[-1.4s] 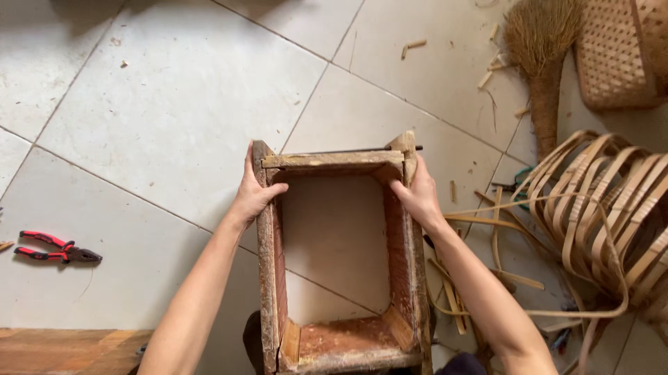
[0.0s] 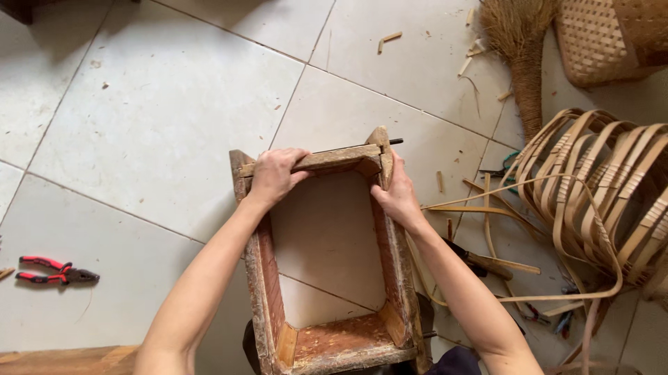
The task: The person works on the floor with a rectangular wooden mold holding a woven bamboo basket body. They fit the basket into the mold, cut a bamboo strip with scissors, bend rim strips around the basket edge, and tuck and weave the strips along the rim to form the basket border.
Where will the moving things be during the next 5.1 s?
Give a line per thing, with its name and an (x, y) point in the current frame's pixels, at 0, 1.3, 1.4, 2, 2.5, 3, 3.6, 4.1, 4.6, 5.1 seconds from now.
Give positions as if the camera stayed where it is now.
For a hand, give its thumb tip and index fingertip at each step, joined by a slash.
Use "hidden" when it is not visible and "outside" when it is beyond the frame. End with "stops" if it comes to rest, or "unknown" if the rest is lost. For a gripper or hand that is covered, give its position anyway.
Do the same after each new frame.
left hand: (310, 175)/(307, 152) (258, 153)/(245, 149) (263, 155)/(266, 166) (255, 168)/(261, 173) stops
right hand: (375, 185)/(391, 144) (393, 156)/(392, 154) (408, 149)/(380, 146) (418, 145)/(401, 140) stops

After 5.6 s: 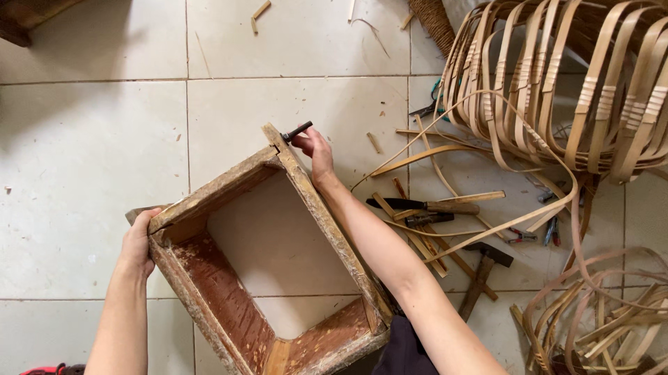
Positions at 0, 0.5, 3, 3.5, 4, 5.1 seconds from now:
rectangular wooden mold with bolts: (267, 264) (271, 266) (293, 260) (284, 260) (281, 253) (240, 207)
right hand: (313, 111)/(293, 114) (297, 122)/(295, 126) (294, 121)/(293, 107) (284, 117)/(283, 105) (312, 118)/(284, 96) (380, 286)/(367, 251)

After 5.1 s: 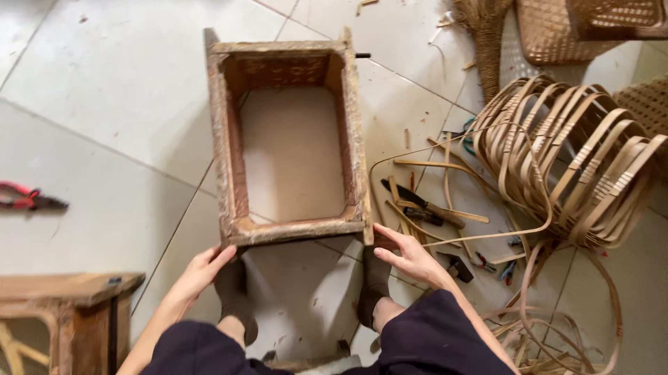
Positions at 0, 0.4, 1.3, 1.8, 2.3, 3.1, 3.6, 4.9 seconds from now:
rectangular wooden mold with bolts: (290, 141) (291, 143) (261, 144) (273, 155) (263, 143) stops
left hand: (233, 248)/(234, 248) (232, 238)/(225, 228) (208, 258)/(192, 250) (212, 257)/(204, 238) (217, 257)/(201, 250) (219, 257)/(205, 248) (217, 258)/(202, 250) (215, 259)/(200, 253)
right hand: (376, 250)/(373, 223) (371, 246)/(371, 219) (374, 247)/(361, 239) (374, 248)/(362, 242) (383, 241)/(371, 233) stops

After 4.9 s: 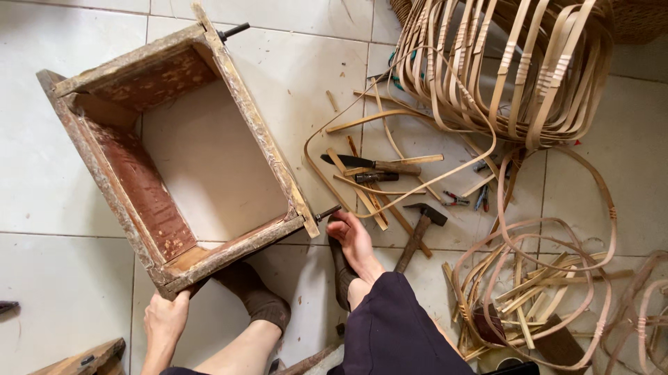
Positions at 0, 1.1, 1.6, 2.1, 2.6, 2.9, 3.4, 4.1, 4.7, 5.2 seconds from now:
rectangular wooden mold with bolts: (179, 158) (178, 157) (177, 157) (183, 147) (185, 150) (184, 154) (181, 158) (201, 140) (213, 135) (256, 196)
black metal socket wrench: (376, 177) (376, 177) (376, 177) (376, 177) (371, 172) (369, 170) (324, 211) (340, 193) hidden hidden
left hand: (186, 290)/(171, 289) (185, 288)/(170, 288) (194, 288)/(197, 283) (198, 274)/(200, 276) (198, 278)/(202, 281) (196, 283)/(201, 287) (195, 289)/(199, 290) (211, 274)/(217, 278) (217, 266)/(217, 255) (265, 317)/(241, 301)
right hand: (345, 208)/(329, 204) (344, 209)/(327, 206) (337, 216)/(326, 210) (317, 206)/(315, 200) (355, 173)/(352, 168) (372, 176)/(369, 163) (340, 212)/(322, 205) (322, 205)/(318, 198) (317, 199)/(314, 194) (353, 241)/(346, 239)

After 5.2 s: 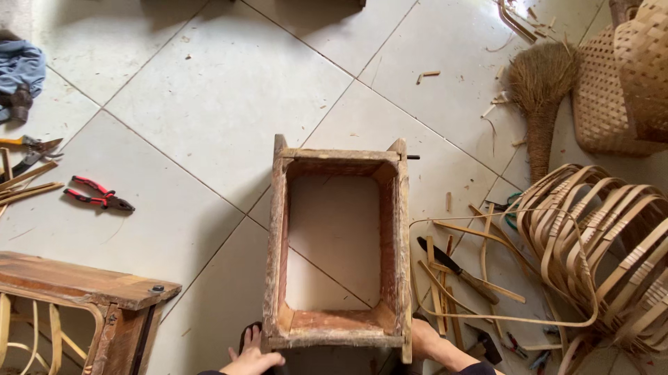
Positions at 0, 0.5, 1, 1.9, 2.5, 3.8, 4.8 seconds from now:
rectangular wooden mold with bolts: (337, 248) (331, 259) (322, 263) (338, 249) (335, 241) (334, 264) (334, 264)
left hand: (282, 360)/(265, 328) (266, 248)/(262, 231) (280, 163)/(279, 170) (291, 156)/(278, 149) (290, 148)/(273, 137) (203, 228)/(199, 220) (108, 357)/(110, 333)
right hand: (397, 340)/(391, 333) (438, 348)/(427, 331) (409, 171)/(397, 156) (386, 171)/(386, 168) (386, 176)/(389, 175) (396, 343)/(402, 348) (356, 257)/(346, 258)

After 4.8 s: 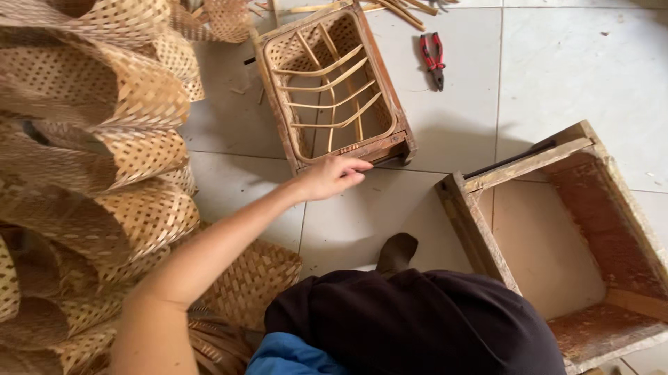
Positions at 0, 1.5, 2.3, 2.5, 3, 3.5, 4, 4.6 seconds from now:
reddish bamboo rim hoop: hidden outside outside outside outside outside outside (589, 290)
left hand: (363, 180)/(371, 167) (352, 337)/(337, 330) (388, 338)/(367, 332) (397, 340)/(374, 335) unknown
right hand: (548, 338)/(527, 323) outside outside outside outside outside outside outside

